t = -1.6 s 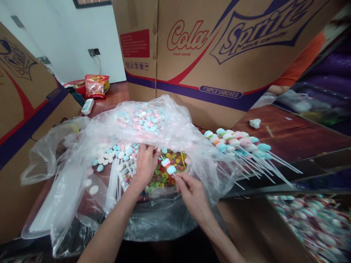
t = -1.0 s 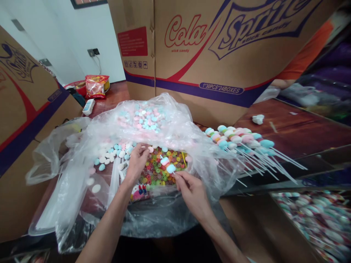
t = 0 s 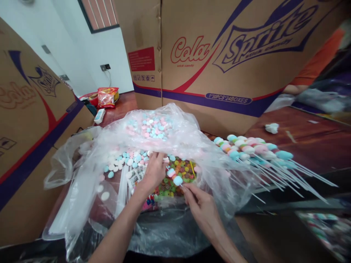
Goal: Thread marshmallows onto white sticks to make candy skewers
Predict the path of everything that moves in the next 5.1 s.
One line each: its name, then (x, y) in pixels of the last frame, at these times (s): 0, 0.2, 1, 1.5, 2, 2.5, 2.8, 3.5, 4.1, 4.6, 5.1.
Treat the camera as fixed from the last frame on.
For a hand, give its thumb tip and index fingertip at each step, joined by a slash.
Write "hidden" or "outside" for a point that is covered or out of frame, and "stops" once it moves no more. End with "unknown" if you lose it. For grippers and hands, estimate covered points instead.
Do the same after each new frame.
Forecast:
candy skewer with blue marshmallows and red gummy: (177, 180) (179, 180) (172, 186) (177, 184) (193, 183) (194, 184) (189, 186) (183, 188) (181, 189) (178, 192) (174, 195)
pale pink marshmallow: (166, 160) (162, 159) (158, 170) (157, 174) hidden hidden hidden hidden hidden hidden (156, 175)
orange gummy ring: hidden hidden hidden hidden hidden (178, 174) (172, 172) (171, 172) (167, 171) (169, 176) (169, 179)
left hand: (162, 162)/(167, 158) (162, 163)/(164, 157) (159, 173)/(159, 168) (159, 176)/(160, 173) (167, 175)/(170, 170) (171, 174)/(178, 171) (169, 171)/(171, 170) (169, 173)/(171, 171) (168, 172)/(164, 171) (168, 172)/(166, 170) (168, 174)/(170, 177)
right hand: (183, 186)/(179, 191) (184, 186)/(180, 191) (179, 191)/(174, 195) (183, 190)/(178, 194) (200, 191)/(195, 194) (202, 193)/(196, 196) (197, 195)/(192, 199) (191, 196)/(185, 200) (189, 196)/(183, 202) (183, 200)/(180, 208) (179, 204)/(175, 213)

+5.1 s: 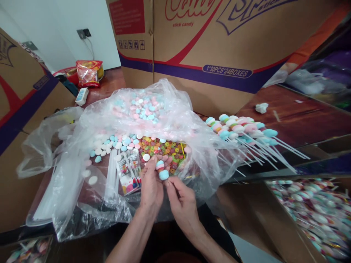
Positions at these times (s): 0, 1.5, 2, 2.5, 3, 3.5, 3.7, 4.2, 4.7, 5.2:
candy skewer with blue marshmallows and red gummy: (163, 175) (166, 169) (165, 171) (159, 177) (160, 176) (157, 174) (157, 173) (160, 165) (196, 157) (231, 130)
pale pink marshmallow: (146, 157) (148, 167) (146, 162) (143, 160) (144, 159) (146, 160) (149, 159) (149, 153) (179, 145) hidden
orange gummy ring: (159, 160) (157, 158) (156, 160) (149, 167) (150, 165) (149, 164) (151, 163) (152, 157) (182, 149) hidden
left hand: (157, 156)/(160, 158) (148, 170)/(152, 162) (148, 164)/(149, 159) (145, 160)/(143, 155) (143, 161)/(143, 155) (146, 163)/(146, 158) (147, 163)/(147, 158) (149, 158)/(146, 149) (155, 157)/(152, 149) (123, 163)/(124, 161)
right hand: (168, 182)/(164, 190) (170, 175)/(168, 182) (169, 176)/(170, 185) (163, 181)/(166, 193) (164, 180)/(166, 191) (161, 178)/(163, 189) (161, 176)/(163, 187) (167, 173)/(160, 179) (210, 167)/(202, 170) (234, 143)/(236, 138)

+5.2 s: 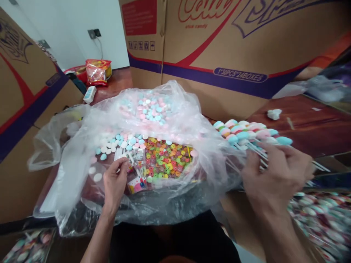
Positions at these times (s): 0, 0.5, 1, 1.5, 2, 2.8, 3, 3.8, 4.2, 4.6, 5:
white stick: hidden hidden hidden (116, 161) (151, 154) (144, 168) (145, 169) (147, 173) (159, 165) (170, 164) (166, 166)
blue and white marshmallow: hidden hidden hidden hidden hidden (132, 156) (134, 159) (142, 161) (157, 161) (168, 160) (163, 162)
left hand: (129, 162)/(129, 160) (135, 161)/(139, 164) (99, 166)/(103, 164) (106, 155)/(109, 152) (135, 142)/(136, 140) (136, 158)/(135, 153) (136, 159)/(135, 154) (142, 164)/(143, 158) (151, 159)/(155, 154) (149, 151)/(155, 148) (150, 151)/(154, 149)
right hand: (245, 149)/(247, 144) (192, 156)/(187, 152) (116, 175)/(114, 177) (115, 165)/(115, 161) (152, 166)/(151, 165) (153, 175)/(148, 180) (153, 176)/(146, 174) (149, 175)/(143, 174) (160, 166)/(158, 172) (172, 167)/(168, 169) (170, 168)/(164, 172)

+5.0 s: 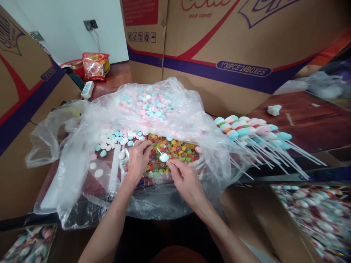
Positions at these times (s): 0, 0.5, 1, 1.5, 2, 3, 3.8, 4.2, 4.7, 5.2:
white stick: (167, 161) (166, 161) (166, 161) (169, 161) (166, 163) (172, 163) (170, 163) (170, 163) (169, 164) (174, 163)
blue and white marshmallow: (164, 158) (164, 158) (163, 157) (166, 157) (163, 158) (168, 159) (168, 160) (167, 160) (166, 161) (171, 159)
left hand: (150, 147)/(154, 145) (150, 145)/(153, 147) (148, 149)/(152, 149) (155, 152)/(159, 154) (154, 150)/(154, 150) (145, 150)/(150, 146) (148, 153)/(153, 143) (64, 138)/(69, 132) (59, 126)/(61, 121) (158, 147)/(162, 143)

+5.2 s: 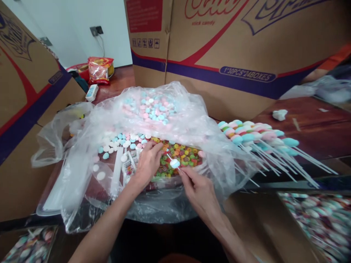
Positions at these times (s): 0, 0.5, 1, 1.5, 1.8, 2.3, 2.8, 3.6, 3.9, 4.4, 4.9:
white stick: (178, 167) (179, 167) (170, 169) (167, 171) (168, 171) (170, 173) (174, 172) (179, 166) (178, 166) (177, 166) (173, 167)
blue and white marshmallow: (174, 164) (176, 163) (166, 165) (164, 167) (165, 168) (168, 168) (171, 167) (177, 162) (176, 162) (174, 162) (171, 163)
yellow gummy ring: hidden hidden (158, 155) (158, 160) (159, 161) (162, 162) (168, 162) (174, 158) (173, 158) (171, 158) (168, 158)
left hand: (161, 151)/(166, 147) (158, 153)/(164, 149) (160, 153)/(156, 153) (157, 158)/(153, 156) (158, 159)/(153, 157) (161, 157)/(157, 157) (170, 162)/(165, 158) (149, 148)/(157, 145) (143, 147)/(146, 145) (144, 143)/(145, 140) (147, 145)/(148, 139)
right hand: (183, 171)/(176, 173) (184, 171)/(178, 174) (175, 173)/(168, 175) (172, 175)/(166, 179) (171, 176)/(167, 182) (173, 176)/(171, 185) (175, 174)/(175, 185) (180, 167)/(181, 179) (179, 167)/(181, 179) (177, 167)/(178, 176) (175, 168)/(176, 179)

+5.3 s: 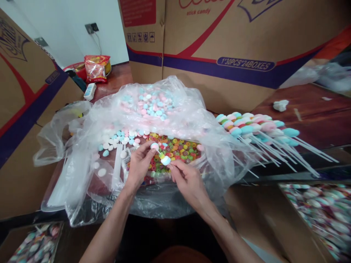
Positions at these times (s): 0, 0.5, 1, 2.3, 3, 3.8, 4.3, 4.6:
pastel blue-pink marshmallow: (155, 147) (157, 151) (162, 155) stops
left hand: (157, 149)/(156, 142) (157, 154)/(159, 148) (159, 158)/(163, 152) (157, 149)/(156, 147) (152, 147)/(153, 146) (157, 146)/(159, 150) (140, 150)/(143, 149) (119, 156)/(122, 153)

